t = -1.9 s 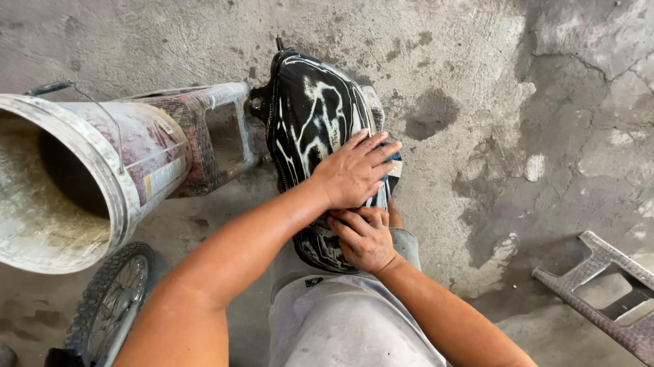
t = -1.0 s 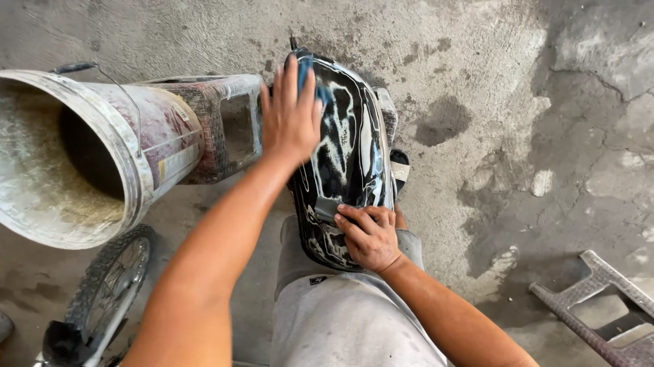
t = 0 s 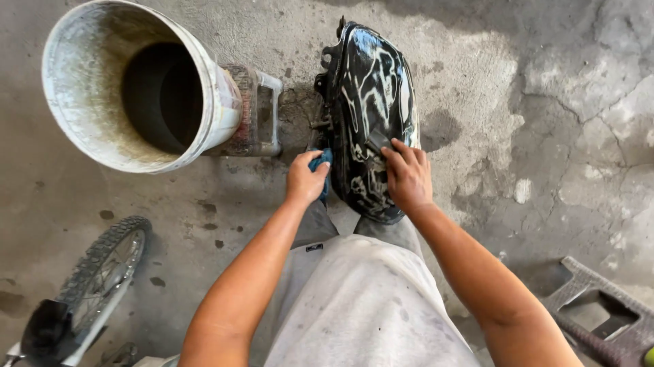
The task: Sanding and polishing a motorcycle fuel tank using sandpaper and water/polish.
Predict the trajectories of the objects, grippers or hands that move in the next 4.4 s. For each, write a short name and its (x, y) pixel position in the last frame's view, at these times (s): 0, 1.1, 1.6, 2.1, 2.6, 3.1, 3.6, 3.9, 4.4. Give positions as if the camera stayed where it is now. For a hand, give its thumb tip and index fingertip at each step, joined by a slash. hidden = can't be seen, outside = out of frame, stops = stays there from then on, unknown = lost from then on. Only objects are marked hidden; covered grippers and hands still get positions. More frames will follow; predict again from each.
blue cloth: (322, 165) (285, 198) (127, 62) (134, 62) (140, 63) (156, 64) (173, 66) (305, 67) (330, 36)
dark gray folded sandpaper: (380, 143) (276, 168) (146, 96) (160, 86) (173, 77) (143, 100) (155, 102) (216, 94) (292, 113)
left hand: (327, 163)/(320, 153) (263, 168)/(273, 163) (140, 89)/(147, 87) (205, 107)/(207, 108) (174, 85)/(182, 82) (129, 79)/(137, 70) (153, 93)/(163, 82) (214, 85)/(225, 72) (294, 107)/(293, 92)
right hand: (389, 163)/(384, 148) (289, 199)/(291, 165) (130, 52)/(110, 40) (196, 85)/(193, 72) (133, 54)/(140, 36) (103, 44)/(130, 58) (153, 51)/(170, 61) (303, 30)/(318, 40) (320, 67)/(317, 42)

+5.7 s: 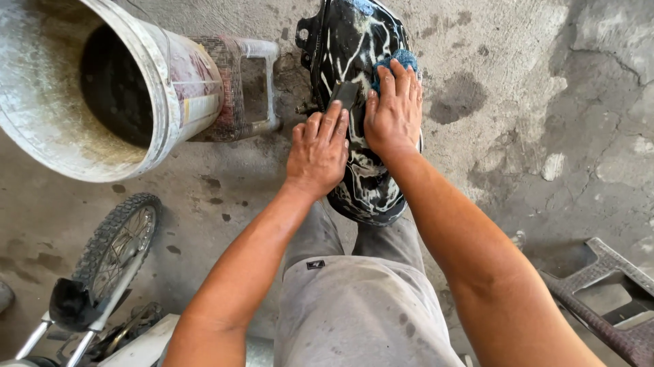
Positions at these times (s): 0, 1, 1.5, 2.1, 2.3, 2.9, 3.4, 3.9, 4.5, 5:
dark gray folded sandpaper: (342, 100) (342, 44) (342, 11) (344, 43) (345, 42) (338, 14) (336, 10) (340, 28) (337, 17) (335, 7)
left hand: (342, 145)/(340, 114) (363, 52)/(356, 17) (361, 49)/(349, 12) (359, 91)/(349, 55) (356, 89)/(348, 57) (358, 47)/(352, 12) (354, 51)/(343, 19) (355, 68)/(347, 36) (356, 28)/outside (351, 50)/(343, 19)

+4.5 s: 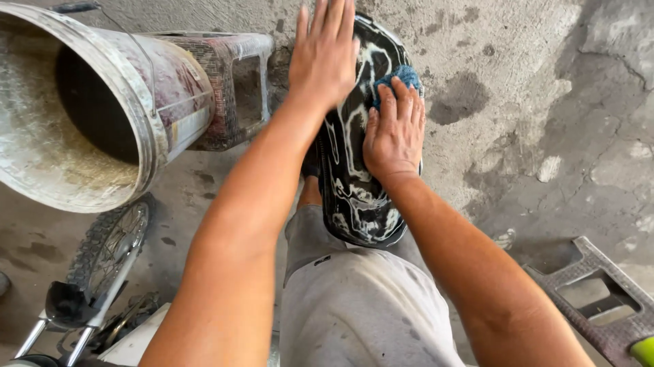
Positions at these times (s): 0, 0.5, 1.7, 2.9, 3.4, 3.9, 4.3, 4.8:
dark gray folded sandpaper: (335, 23) (333, 11) (341, 16) (349, 76) (346, 51) (334, 39) (336, 25) (338, 7)
left hand: (356, 37)/outside (350, 62)/(341, 24) (358, 63)/(352, 24) (354, 129)/(353, 92) (352, 102)/(353, 65) (345, 88)/(340, 51) (343, 49)/(344, 8) (350, 49)/(346, 13)

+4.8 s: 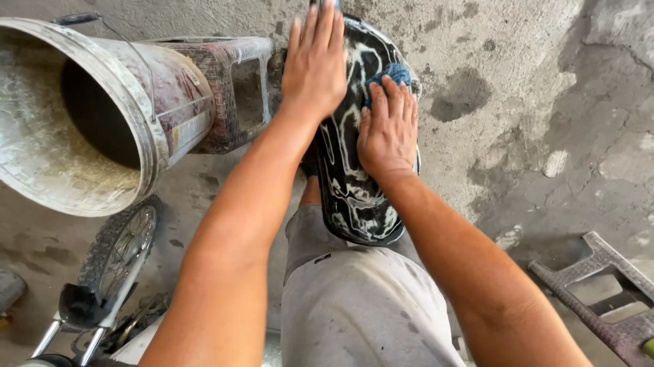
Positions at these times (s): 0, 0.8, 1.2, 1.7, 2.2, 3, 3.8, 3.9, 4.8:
dark gray folded sandpaper: (327, 6) (334, 100) (335, 15) (355, 16) (376, 17) (359, 75) (331, 59) (331, 63) (330, 101)
left hand: (341, 47)/(336, 11) (333, 148)/(342, 115) (344, 56)/(347, 19) (363, 45)/(365, 10) (370, 55)/(383, 23) (345, 123)/(357, 91) (329, 96)/(340, 63) (329, 46)/(335, 2) (330, 143)/(336, 111)

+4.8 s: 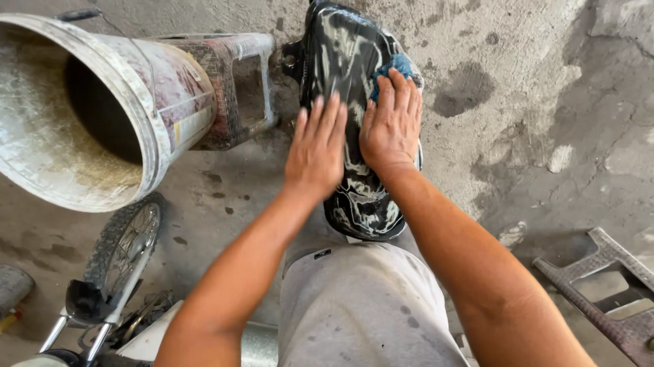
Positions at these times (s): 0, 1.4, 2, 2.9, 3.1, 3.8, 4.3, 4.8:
blue cloth: (394, 70) (392, 73) (394, 73) (391, 75) stops
dark gray folded sandpaper: (333, 94) (354, 46) (358, 49) (331, 95) (336, 111) (355, 169) (348, 147) (351, 114)
left hand: (333, 137)/(339, 104) (352, 91)/(364, 57) (362, 96)/(368, 60) (328, 135)/(343, 108) (322, 84)/(335, 47) (367, 218)/(360, 179) (361, 198)/(354, 155) (367, 168)/(361, 123)
right hand: (372, 104)/(384, 77) (372, 107)/(383, 79) (375, 111)/(387, 81) (380, 104)/(387, 79) (379, 103)/(388, 79) (388, 100)/(393, 82) stops

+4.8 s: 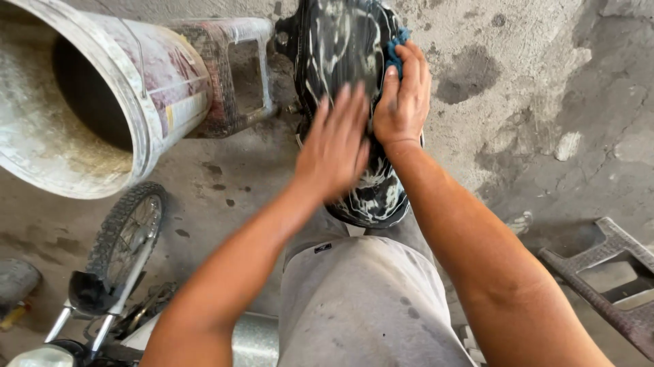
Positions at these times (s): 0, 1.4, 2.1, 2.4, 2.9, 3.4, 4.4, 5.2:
dark gray folded sandpaper: (353, 86) (363, 38) (355, 107) (352, 133) (340, 108) (321, 71) outside outside
left hand: (369, 144)/(363, 96) (368, 92)/(374, 47) (367, 33)/outside (336, 164)/(354, 137) (331, 154)/(345, 123) (317, 121)/(324, 81) (314, 51)/(311, 2) (318, 45)/outside

